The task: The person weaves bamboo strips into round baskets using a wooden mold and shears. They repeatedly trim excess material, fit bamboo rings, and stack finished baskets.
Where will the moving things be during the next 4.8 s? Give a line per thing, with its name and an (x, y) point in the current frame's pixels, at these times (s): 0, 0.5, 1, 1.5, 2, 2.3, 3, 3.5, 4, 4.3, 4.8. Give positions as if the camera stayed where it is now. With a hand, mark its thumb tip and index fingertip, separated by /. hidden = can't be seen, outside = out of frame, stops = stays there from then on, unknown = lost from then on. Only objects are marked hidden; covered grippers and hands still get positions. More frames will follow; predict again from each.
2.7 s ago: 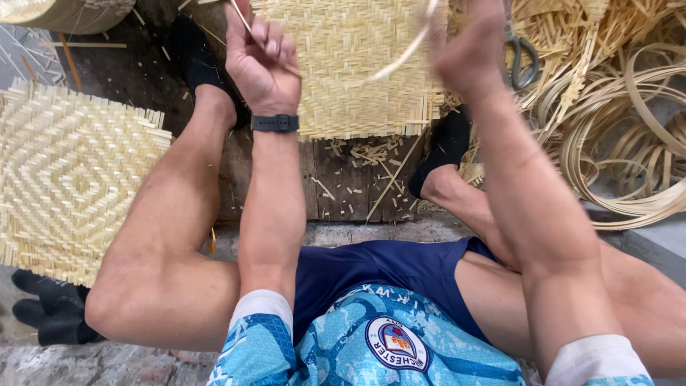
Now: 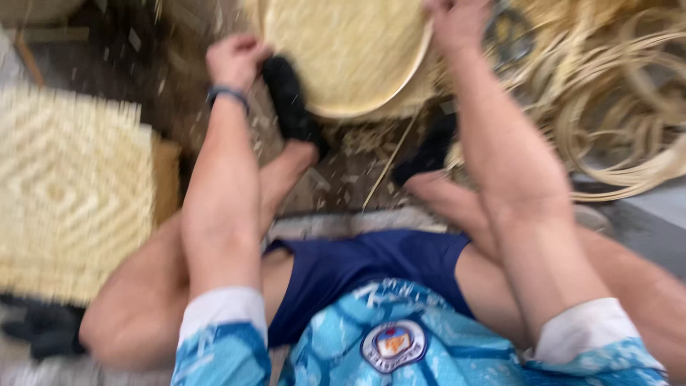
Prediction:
woven bamboo mat (basket body): (345, 45) (345, 45) outside outside outside outside outside outside outside outside outside
bamboo rim ring: (345, 38) (345, 11) outside outside outside outside outside outside outside outside outside
left hand: (265, 48)/(256, 41) (267, 37)/(257, 31) outside outside outside outside outside outside outside outside outside
right hand: (427, 9)/(433, 9) (422, 0)/outside (311, 91)/(304, 55) (322, 73)/(314, 46) outside outside outside outside outside (427, 32)/(436, 19) outside

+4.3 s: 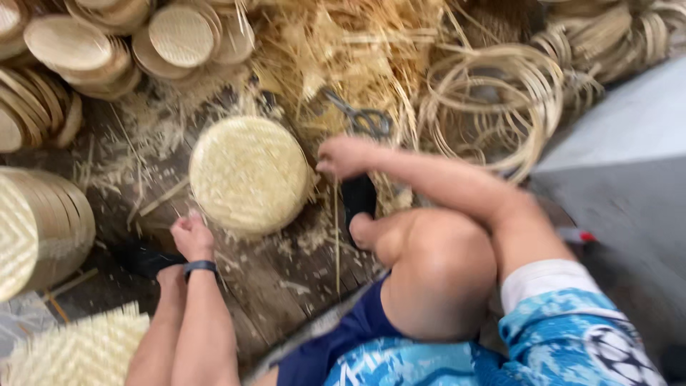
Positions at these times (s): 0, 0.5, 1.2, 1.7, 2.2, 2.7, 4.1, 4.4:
woven bamboo mat (basket body): (250, 175) (243, 169) (272, 183) (284, 191) (280, 190) (278, 186) (277, 183) (270, 191)
bamboo rim ring: (250, 177) (243, 169) (275, 183) (285, 191) (282, 189) (278, 186) (277, 183) (270, 191)
metal shears: (356, 114) (356, 114) (356, 114) (356, 114) (357, 126) (353, 160) (312, 142) (324, 146)
left hand: (193, 206)/(190, 212) (165, 221)/(184, 197) (269, 198)/(233, 204) (271, 207)/(252, 186) (308, 170)/(257, 168) (312, 194)/(283, 162) (297, 217)/(305, 178) (304, 206)/(270, 181)
right hand: (318, 163)/(322, 152) (312, 122)/(309, 144) (281, 174)/(269, 142) (290, 182)/(278, 160) (371, 154)/(378, 134) (356, 175)/(365, 161) (340, 154)/(340, 142) (342, 155)/(347, 145)

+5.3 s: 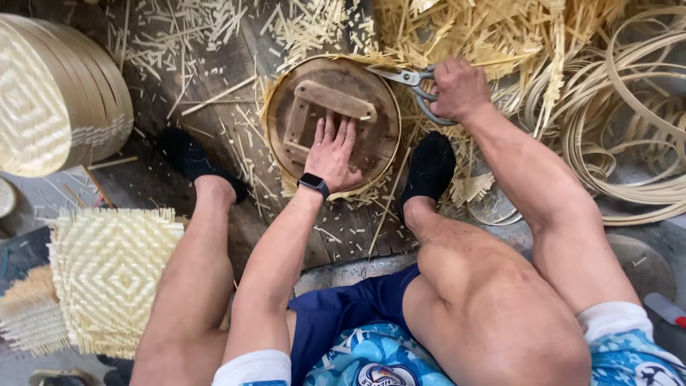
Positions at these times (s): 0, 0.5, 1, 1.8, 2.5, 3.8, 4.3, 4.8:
metal shears: (416, 79) (410, 80) (409, 68) (386, 68) (398, 61) (414, 69) (407, 67) (396, 70)
left hand: (359, 173)/(349, 119) (356, 155)/(341, 113) (368, 120)/(311, 93) (369, 141)/(331, 93) (352, 162)/(362, 111) (365, 163)/(351, 114) (348, 178)/(355, 132) (371, 133)/(321, 98)
right hand: (430, 89)/(444, 80) (434, 87)/(442, 80) (416, 82)/(438, 74) (416, 74)/(425, 62) (412, 73)/(431, 55) (430, 69)/(443, 64) (422, 75)/(441, 64) (410, 85)/(436, 65)

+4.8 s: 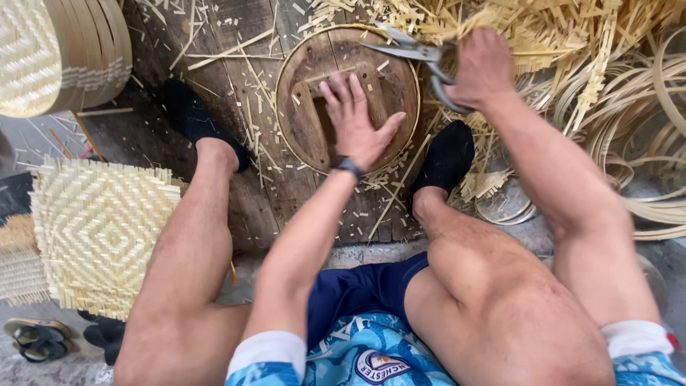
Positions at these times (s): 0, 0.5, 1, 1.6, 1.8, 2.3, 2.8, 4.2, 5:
woven bamboo mat (basket body): (347, 100) (346, 100) (347, 100) (351, 101) (356, 101) (348, 106) (342, 110) (359, 99) (366, 62)
bamboo rim ring: (347, 100) (346, 100) (347, 100) (351, 101) (356, 101) (348, 106) (342, 110) (359, 99) (370, 64)
round wooden mold: (347, 100) (346, 100) (347, 100) (351, 101) (356, 101) (349, 106) (341, 110) (357, 97) (383, 73)
metal shears: (431, 56) (432, 54) (445, 45) (524, 31) (529, 28) stops
left hand: (394, 121)/(349, 74) (385, 139)/(365, 80) (375, 149)/(375, 87) (370, 92)/(375, 80) (389, 40)/(388, 24) (392, 46)/(383, 36) (289, 59)/(283, 61) (278, 127)/(256, 133) (353, 140)/(323, 93)
right hand: (441, 74)/(473, 57) (445, 71)/(465, 50) (450, 62)/(473, 45) (513, 64)/(532, 37) (437, 98)/(441, 92) (419, 104)/(422, 107) (408, 117)/(415, 113) (417, 109)/(426, 100) (388, 73)/(376, 64)

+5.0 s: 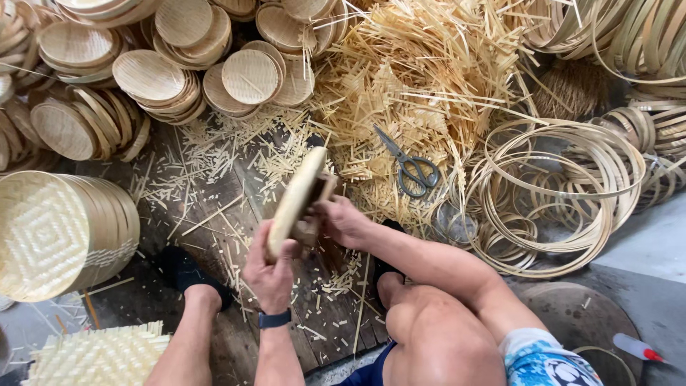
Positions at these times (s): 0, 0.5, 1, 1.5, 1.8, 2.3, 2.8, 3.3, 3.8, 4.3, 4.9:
woven bamboo mat (basket body): (297, 202) (244, 200) (276, 211) (274, 202) (165, 199) (2, 294) (13, 297) (37, 273) (62, 248) stops
bamboo rim ring: (299, 202) (243, 202) (284, 210) (284, 200) (200, 181) (45, 279) (60, 276) hidden hidden hidden hidden
round wooden mold: (314, 207) (342, 231) (305, 210) stops
square woven bamboo mat: (96, 359) (96, 359) (96, 359) (96, 359) (96, 359) (96, 359) (96, 359) (96, 359) outside (92, 385) (112, 359)
left hand: (295, 247)/(271, 225) (201, 219)/(196, 216) (212, 208)/(224, 213) (333, 244)/(333, 222) (199, 241)/(199, 229) (86, 259)/(85, 254) (100, 264)/(86, 257) (167, 380)/(149, 382) (215, 301)/(210, 300) (203, 305)/(200, 306) (207, 312)/(203, 312)
right hand: (314, 205)/(308, 203) (370, 216)/(351, 221) (371, 228)/(374, 237) (367, 229)/(370, 233) (367, 225)/(371, 228) (374, 226)/(378, 229) (374, 225)/(380, 229) (375, 221)/(379, 224) (365, 233)/(368, 236) (367, 235)/(369, 237) (370, 237)/(373, 240)

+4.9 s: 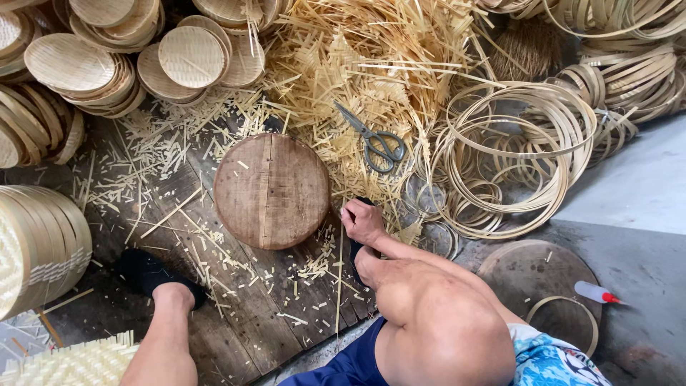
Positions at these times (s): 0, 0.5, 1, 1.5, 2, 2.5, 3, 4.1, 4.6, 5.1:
square woven bamboo mat: (70, 367) (75, 360) (73, 367) (55, 381) (147, 292) (245, 197) (266, 198) (226, 214) (223, 218) (241, 213)
left hand: (186, 306)/(182, 306) (189, 296)/(182, 301) (189, 303)/(185, 304) (188, 298)/(185, 299) (192, 291)/(190, 289) (200, 250)/(196, 244) (246, 243)/(238, 248) (272, 253)/(275, 251) (227, 242)/(218, 242) (302, 271)/(307, 270)
right hand: (344, 209)/(347, 213) (346, 210)/(348, 213) (346, 209)/(348, 212) (346, 209)/(349, 212) (348, 201)/(349, 201) (320, 183)/(326, 167) (338, 180)/(343, 176) (284, 242)/(266, 213) (284, 241)/(267, 211) (292, 237)/(276, 209)

